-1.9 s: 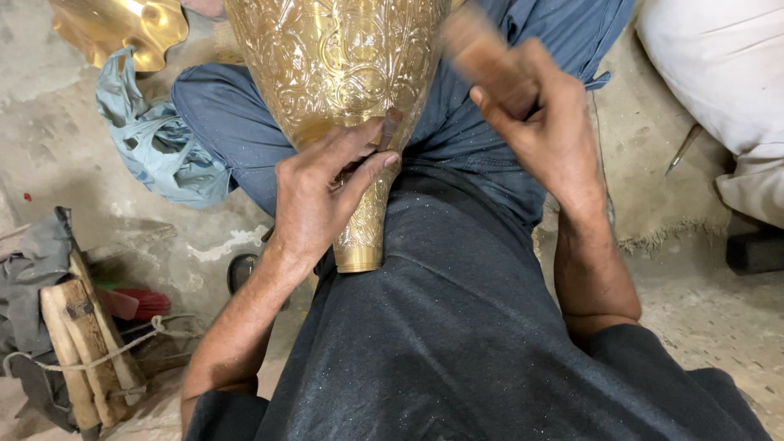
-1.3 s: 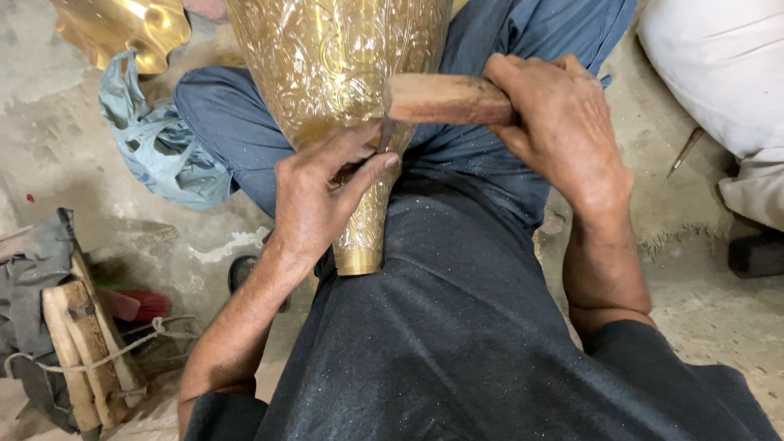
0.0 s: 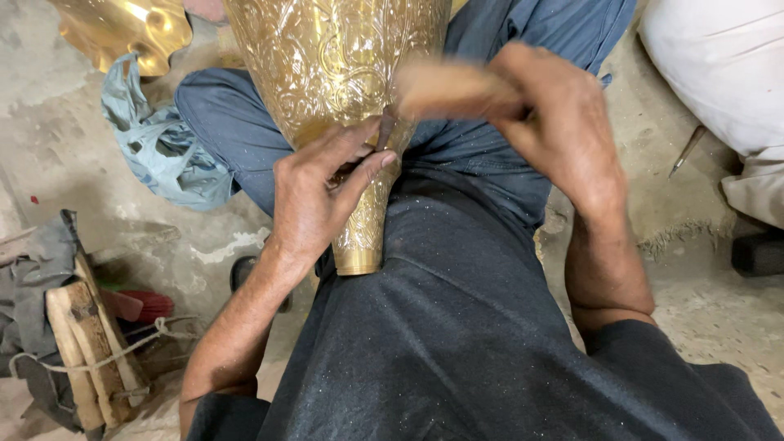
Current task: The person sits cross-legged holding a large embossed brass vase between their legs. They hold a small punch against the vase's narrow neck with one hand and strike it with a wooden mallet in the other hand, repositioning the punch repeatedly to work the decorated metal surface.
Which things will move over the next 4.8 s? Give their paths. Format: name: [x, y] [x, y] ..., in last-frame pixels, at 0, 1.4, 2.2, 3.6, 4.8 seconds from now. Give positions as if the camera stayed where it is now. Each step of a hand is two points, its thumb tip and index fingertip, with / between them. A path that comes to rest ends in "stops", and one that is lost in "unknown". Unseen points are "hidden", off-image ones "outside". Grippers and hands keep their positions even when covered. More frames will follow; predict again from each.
wooden block mallet: [468, 92] [459, 104] [517, 52] [467, 109] [452, 103]
right hand: [482, 100]/[501, 75] [481, 117]/[495, 86] [481, 97]/[504, 77] [498, 119]/[498, 91] [484, 94]/[494, 84]

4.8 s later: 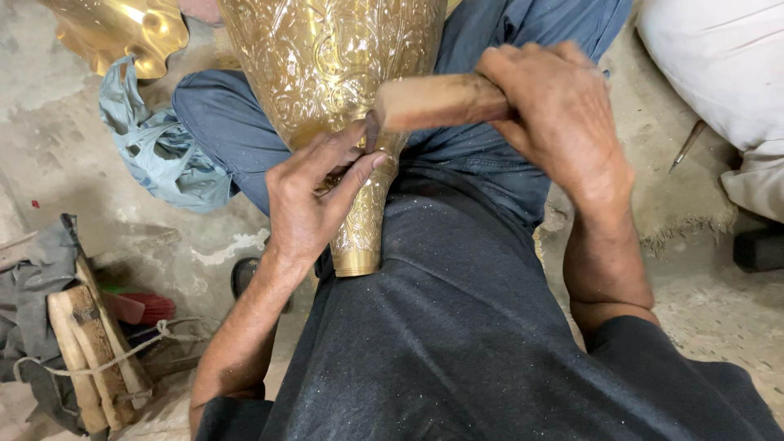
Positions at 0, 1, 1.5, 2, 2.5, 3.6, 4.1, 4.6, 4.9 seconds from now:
large embossed brass vase: [339, 80] [339, 80] [339, 80] [339, 80] [339, 80] [349, 54] [371, 47] [361, 55] [360, 59]
small metal punch: [371, 135] [375, 135] [380, 135] [383, 134] [387, 133] [219, 29] [233, 42] [249, 58] [329, 82]
wooden block mallet: [450, 102] [459, 103] [461, 96] [461, 104] [502, 62] [466, 163] [466, 163] [466, 163] [491, 165]
left hand: [377, 163]/[361, 123] [379, 161]/[366, 122] [382, 162]/[369, 122] [383, 161]/[371, 120] [384, 161]/[373, 124] outside [280, 25]/[284, 28] [265, 43]/[264, 33] [345, 105]/[336, 83]
right hand: [482, 92]/[492, 82] [491, 108]/[508, 84] [477, 115]/[502, 95] [477, 120]/[496, 99] [490, 125]/[508, 99] outside unknown

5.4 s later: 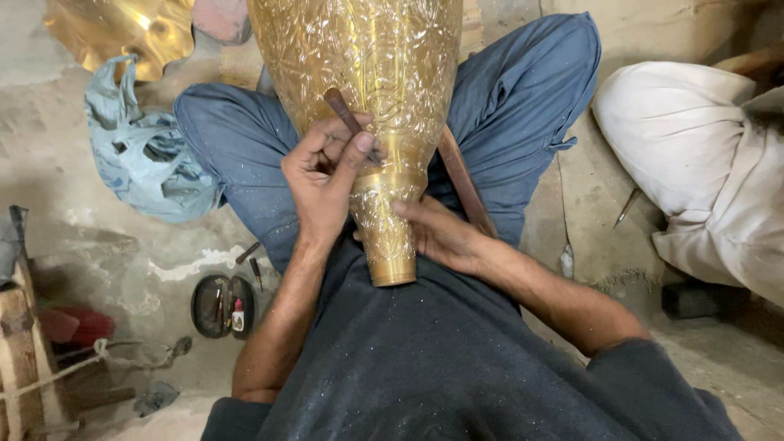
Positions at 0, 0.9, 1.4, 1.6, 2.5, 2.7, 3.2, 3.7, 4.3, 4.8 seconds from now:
large embossed brass vase: [365, 92] [371, 107] stops
small metal punch: [353, 125] [336, 141] [343, 152] [351, 155] [377, 155] [378, 157] [377, 153] [378, 160] [376, 163] [376, 153]
wooden block mallet: [466, 186] [474, 200] [495, 144] [537, 95] [447, 105] [456, 91] [459, 78] [445, 105] [442, 111] [475, 84]
left hand: [363, 137]/[361, 120] [348, 151]/[350, 136] [359, 167]/[357, 149] [368, 174]/[361, 151] [390, 183]/[374, 153] stops
right hand: [401, 201]/[377, 196] [466, 199]/[492, 177] [500, 180]/[518, 172] [514, 151]/[537, 128] [479, 123]/[483, 79] [487, 113]/[490, 70] [495, 113]/[502, 77] [492, 99]/[495, 65] [488, 110]/[489, 75] [485, 113]/[492, 74]

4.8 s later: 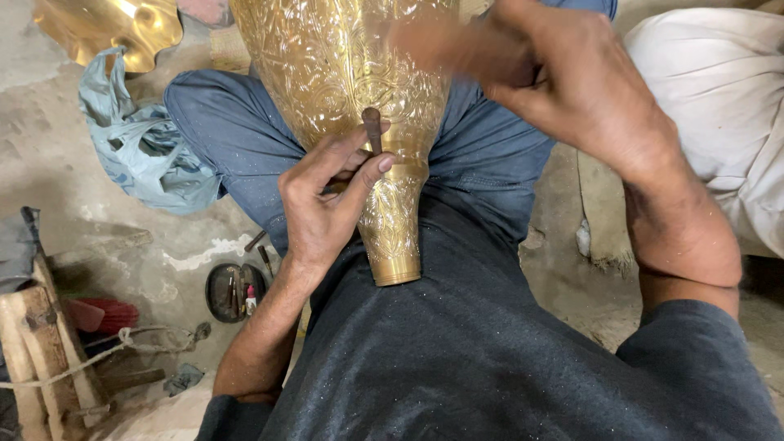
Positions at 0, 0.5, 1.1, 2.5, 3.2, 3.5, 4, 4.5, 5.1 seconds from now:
wooden block mallet: [472, 51] [475, 54] [463, 64] [484, 28] [464, 56] [481, 33] [464, 51] [456, 70] [497, 28]
right hand: [486, 83]/[493, 38] [494, 95]/[500, 52] [490, 87]/[498, 46] [481, 78]/[483, 17] [498, 68]/[499, 17] [488, 75]/[501, 34] [503, 64]/[508, 25] [492, 80]/[489, 27] [487, 83]/[485, 46]

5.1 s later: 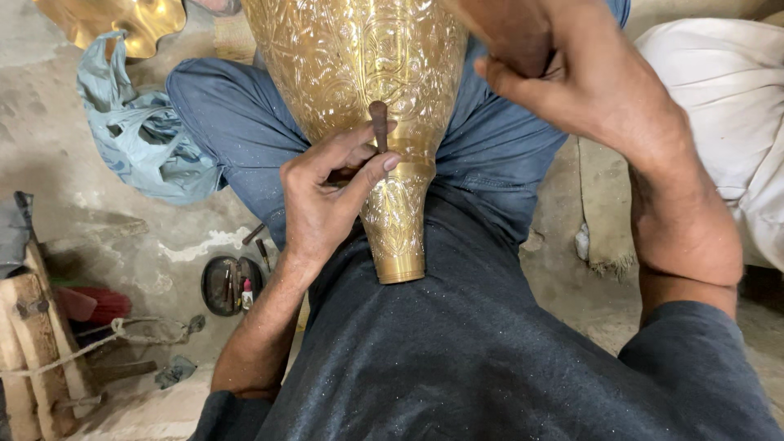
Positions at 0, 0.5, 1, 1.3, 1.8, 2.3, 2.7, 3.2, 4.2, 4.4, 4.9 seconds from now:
small metal punch: [380, 129] [380, 126] [381, 126] [383, 134] [379, 133] [377, 129] [382, 133] [380, 137] [422, 101] [433, 121] [417, 118]
wooden block mallet: [508, 27] [550, 18] [512, 49] [459, 86] [460, 88] [489, 45] [458, 81] [450, 83] [480, 125] [489, 121] [477, 121]
left hand: [392, 160]/[378, 126] [392, 159]/[381, 122] [393, 158]/[379, 125] [393, 159]/[380, 124] [390, 159]/[377, 129] [390, 161]/[374, 127] [393, 159]/[376, 125] [391, 161]/[374, 125] [415, 139]/[415, 104] [425, 151]/[426, 116] [414, 146]/[413, 112]
right hand: [496, 82]/[496, 45] [501, 47]/[511, 26] [513, 89]/[513, 55] [499, 85]/[507, 64] [509, 91]/[511, 59] [497, 77]/[517, 44] [508, 86]/[508, 52] [493, 87]/[498, 51] [473, 159]/[493, 141] [473, 154]/[497, 144] [434, 161]/[451, 128]

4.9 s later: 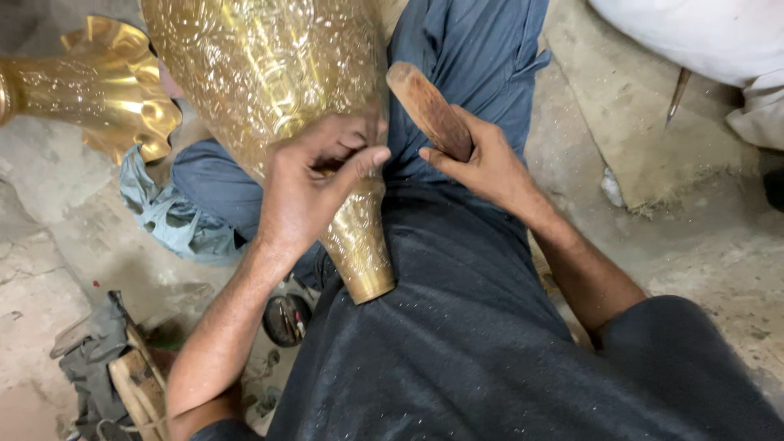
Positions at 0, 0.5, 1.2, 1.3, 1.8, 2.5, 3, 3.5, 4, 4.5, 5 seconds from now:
large embossed brass vase: [292, 86] [292, 86] [286, 92] [293, 93] [286, 104] [291, 97] stops
small metal punch: [379, 129] [273, 161] [434, 220] [440, 212] [421, 228] [307, 173] [409, 122] [415, 130] stops
wooden block mallet: [431, 113] [421, 177] [461, 164] [461, 164] [461, 164] [455, 140] [475, 84] [486, 102] [527, 90] [499, 73] [555, 58]
left hand: [385, 156]/[374, 124] [287, 158]/[278, 163] [455, 225]/[449, 198] [456, 223]/[452, 191] [441, 244]/[426, 216] [338, 186]/[325, 181] [403, 156]/[403, 120] [405, 165]/[407, 131] stops
right hand: [424, 156]/[433, 117] [440, 195]/[445, 168] [403, 133]/[364, 161] [413, 134]/[386, 154] [426, 193]/[398, 183] [456, 176]/[470, 139] [484, 133]/[505, 98] [474, 123]/[488, 97] [493, 110]/[506, 104] [479, 132]/[491, 107] [497, 101]/[513, 95]

